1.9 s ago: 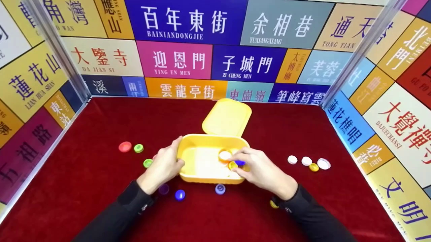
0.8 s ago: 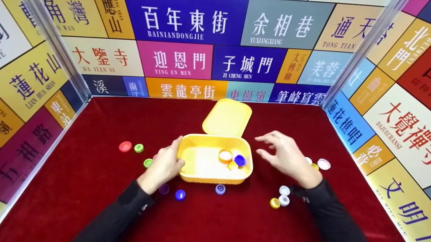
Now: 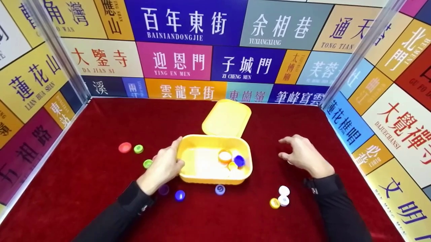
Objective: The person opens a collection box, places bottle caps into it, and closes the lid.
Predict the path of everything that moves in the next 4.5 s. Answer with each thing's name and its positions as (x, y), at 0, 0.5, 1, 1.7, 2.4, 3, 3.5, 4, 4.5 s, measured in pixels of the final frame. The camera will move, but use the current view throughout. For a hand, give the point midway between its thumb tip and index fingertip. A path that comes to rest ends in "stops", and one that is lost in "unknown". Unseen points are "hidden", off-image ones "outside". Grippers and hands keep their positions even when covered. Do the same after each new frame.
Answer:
small white bottle cap: hidden (290, 159) (287, 157) (270, 147) (241, 161) (236, 168) stops
right hand: (283, 146) (286, 154) (287, 153) (269, 145) (242, 159) (241, 160) (248, 154) (276, 145) (302, 149)

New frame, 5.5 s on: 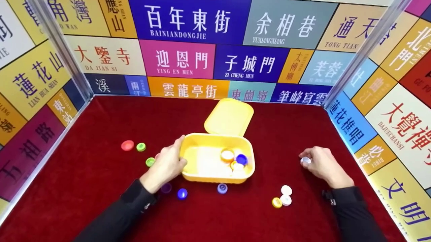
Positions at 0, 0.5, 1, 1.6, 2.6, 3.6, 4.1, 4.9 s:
small white bottle cap: (306, 161) (299, 159) (275, 149) (239, 154) hidden (229, 169) stops
right hand: (304, 156) (298, 154) (274, 146) (238, 153) (234, 158) (263, 146) (290, 142) (317, 148)

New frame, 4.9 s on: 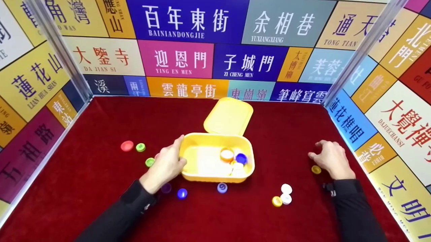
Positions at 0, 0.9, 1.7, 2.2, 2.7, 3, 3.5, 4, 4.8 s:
large white bottle cap: hidden hidden (290, 147) (264, 145) (228, 153) (215, 161) stops
right hand: (317, 147) (317, 152) (289, 140) (263, 138) (228, 150) (216, 158) (218, 157) (225, 155) (268, 143)

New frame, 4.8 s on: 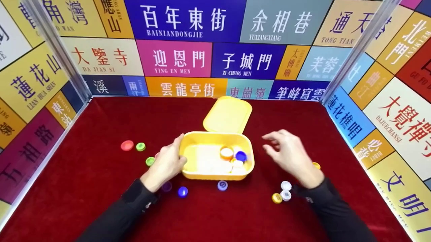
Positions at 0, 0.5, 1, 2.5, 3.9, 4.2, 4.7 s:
yellow bottle cap: (317, 165) (315, 165) (315, 165) (245, 146) (211, 160) stops
right hand: (268, 140) (302, 147) (314, 158) (245, 145) (228, 155) (232, 153) (252, 153)

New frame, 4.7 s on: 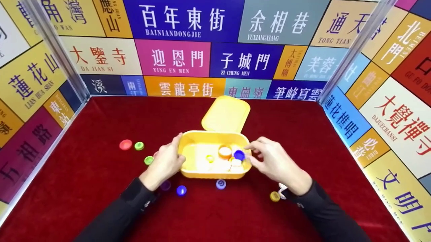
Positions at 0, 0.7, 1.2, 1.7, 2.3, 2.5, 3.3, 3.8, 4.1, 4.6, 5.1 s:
small white bottle cap: (282, 186) (282, 186) (285, 181) (275, 167) (240, 152) (229, 155) (224, 165) stops
right hand: (250, 151) (278, 172) (285, 179) (274, 165) (239, 149) (228, 153) (233, 154) (247, 155) (261, 156) (278, 177) (278, 193)

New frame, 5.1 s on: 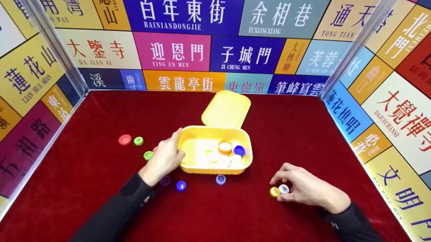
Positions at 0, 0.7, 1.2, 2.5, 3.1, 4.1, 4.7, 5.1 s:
white printed bottle cap: (284, 189) (281, 178) (270, 158) (233, 139) stops
yellow bottle cap: (274, 192) (274, 192) (274, 192) (274, 192) (274, 192) (274, 192) (271, 180) (267, 168)
right hand: (278, 189) (281, 174) (270, 156) (243, 138) (260, 148) (268, 177) (271, 178) (268, 166)

